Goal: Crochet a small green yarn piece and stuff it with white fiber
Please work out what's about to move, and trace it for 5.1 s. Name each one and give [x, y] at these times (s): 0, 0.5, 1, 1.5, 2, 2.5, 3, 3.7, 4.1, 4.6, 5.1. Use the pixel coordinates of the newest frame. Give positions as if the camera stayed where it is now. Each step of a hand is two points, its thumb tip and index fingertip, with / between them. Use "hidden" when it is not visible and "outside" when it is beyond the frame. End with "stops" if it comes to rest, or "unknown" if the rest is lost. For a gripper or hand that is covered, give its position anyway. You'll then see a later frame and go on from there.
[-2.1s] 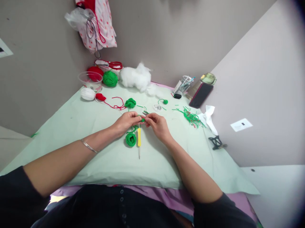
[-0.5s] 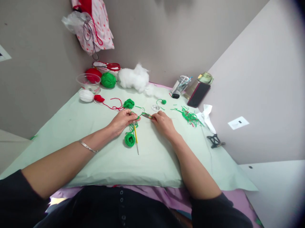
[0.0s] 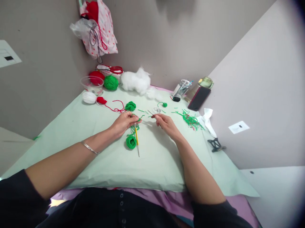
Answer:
yellow-handled crochet hook: [137, 137] [137, 137] [137, 137] [137, 138] [138, 139] [168, 119] [180, 151] [208, 145] [202, 151] [193, 159] [191, 164]
small green crochet piece: [139, 120] [140, 120] [139, 120] [139, 121] [139, 120] [149, 123] [159, 138] [196, 142] [246, 147] [169, 146] [170, 147]
orange thread snips: [153, 115] [148, 120] [149, 119] [149, 119] [159, 120] stops
small loose green yarn ball: [131, 142] [131, 142] [131, 142] [131, 142] [131, 142] [131, 142] [122, 126] [106, 100] [104, 115] [108, 116] [108, 116]
left hand: [142, 118]/[135, 118] [143, 118]/[135, 118] [142, 118]/[135, 118] [143, 118]/[135, 119] [142, 119]/[136, 119] [152, 124]/[151, 122] [169, 144]/[163, 132] [119, 83]/[115, 84] [94, 71]/[93, 72] [156, 115]/[167, 118] [170, 147]/[171, 138]
right hand: [156, 115]/[152, 119] [147, 121]/[146, 124] [149, 120]/[148, 124] [150, 120]/[149, 122] [138, 133]/[132, 135] [155, 120]/[150, 120] [162, 143]/[161, 139] [201, 141]/[202, 139] [247, 147]/[249, 149] [172, 147]/[177, 147] [171, 148]/[176, 150]

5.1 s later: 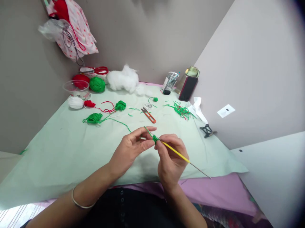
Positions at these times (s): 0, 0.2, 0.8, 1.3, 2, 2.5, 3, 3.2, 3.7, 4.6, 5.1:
yellow-handled crochet hook: [175, 151] [170, 149] [172, 142] [173, 140] [174, 138] [174, 137] [182, 149] [178, 153] [165, 167] [177, 144] [178, 141]
small green crochet piece: [155, 139] [151, 138] [149, 137] [151, 141] [148, 140] [148, 140] [148, 141] [147, 141] [149, 141] [150, 143] [149, 141]
left hand: [155, 139]/[156, 130] [156, 138]/[155, 128] [151, 137]/[152, 126] [152, 140]/[150, 127] [150, 137]/[148, 125] [148, 135]/[149, 128] [150, 138]/[148, 127] [150, 140]/[147, 128] [151, 141]/[148, 127] [152, 142]/[151, 129] [150, 138]/[152, 130]
right hand: [157, 140]/[161, 141] [153, 140]/[156, 141] [159, 137]/[155, 135] [159, 137]/[155, 135] [163, 136]/[158, 137] [166, 134]/[160, 136] [164, 144]/[156, 141] [159, 146]/[152, 145] [152, 147]/[147, 141] [164, 142]/[156, 141] [167, 139]/[161, 138]

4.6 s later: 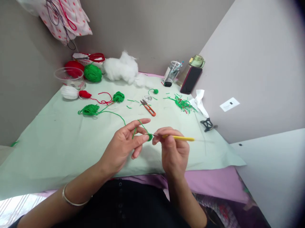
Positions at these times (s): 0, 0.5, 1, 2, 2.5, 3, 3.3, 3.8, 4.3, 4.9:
yellow-handled crochet hook: [180, 137] [181, 134] [181, 132] [160, 158] [178, 138] [181, 133] [187, 141] [167, 162] [161, 158] [181, 132]
left hand: [151, 135]/[151, 121] [150, 131]/[152, 123] [152, 134]/[154, 124] [153, 133]/[153, 124] [152, 133]/[152, 124] [151, 132]/[153, 127] [151, 132]/[152, 125] [151, 134]/[153, 125] [154, 134]/[155, 126] [155, 136]/[156, 126]
right hand: [165, 135]/[156, 134] [169, 132]/[162, 132] [173, 131]/[163, 132] [153, 141]/[148, 135] [164, 133]/[156, 133] [173, 131]/[163, 134] [172, 137]/[161, 136] [156, 143]/[150, 138] [156, 140]/[150, 135] [173, 131]/[164, 133]

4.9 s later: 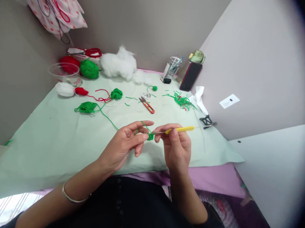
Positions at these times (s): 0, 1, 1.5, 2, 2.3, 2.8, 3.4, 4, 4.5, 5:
yellow-handled crochet hook: [180, 130] [172, 157] [160, 157] [178, 138] [181, 130] [179, 136] [184, 133] [183, 141] [180, 134] [184, 139]
small green crochet piece: [151, 137] [150, 137] [151, 137] [151, 137] [147, 135] [150, 135] [150, 136] [148, 133] [152, 136] [147, 131]
right hand: [172, 129]/[162, 131] [157, 141]/[151, 135] [154, 140]/[148, 133] [162, 134]/[155, 132] [173, 128]/[164, 131] [166, 133]/[159, 131] [173, 132]/[164, 132] [165, 136]/[158, 132] [169, 131]/[161, 131] [165, 134]/[159, 131]

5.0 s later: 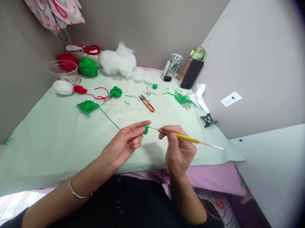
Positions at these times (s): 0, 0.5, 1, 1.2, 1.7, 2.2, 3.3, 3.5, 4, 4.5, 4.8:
yellow-handled crochet hook: [184, 137] [178, 134] [184, 143] [159, 162] [175, 149] [180, 135] [179, 150] [182, 136] [183, 132] [183, 131] [187, 148]
small green crochet piece: [146, 130] [150, 133] [149, 134] [150, 134] [151, 135] [152, 135] [148, 133] [152, 137] [147, 132] [151, 138] [149, 137]
right hand: [164, 132]/[158, 129] [165, 130]/[157, 129] [166, 138]/[156, 133] [153, 142]/[146, 136] [156, 137]/[150, 131] [166, 130]/[159, 129] [162, 138]/[154, 133] [169, 133]/[160, 131] [170, 131]/[161, 130] [174, 130]/[163, 131] [168, 141]/[159, 136]

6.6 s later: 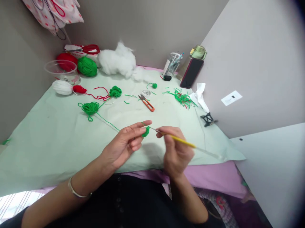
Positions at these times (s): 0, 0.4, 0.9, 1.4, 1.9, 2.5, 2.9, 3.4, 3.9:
yellow-handled crochet hook: [182, 141] [179, 131] [180, 155] [176, 158] [186, 137] [181, 136] [181, 131] [187, 143] [183, 150]
small green crochet piece: [146, 132] [151, 136] [149, 137] [150, 139] [149, 137] [146, 134] [150, 137] stops
left hand: [150, 129]/[153, 123] [153, 133]/[155, 125] [152, 134]/[153, 123] [154, 136]/[154, 125] [151, 133]/[153, 122] [150, 130]/[152, 123] [152, 134]/[154, 124] stops
right hand: [163, 134]/[157, 129] [168, 129]/[161, 129] [160, 145]/[152, 139] [157, 145]/[150, 139] [171, 134]/[162, 133] [166, 133]/[158, 131] [172, 131]/[163, 131] [169, 139]/[160, 134] [162, 142]/[153, 137]

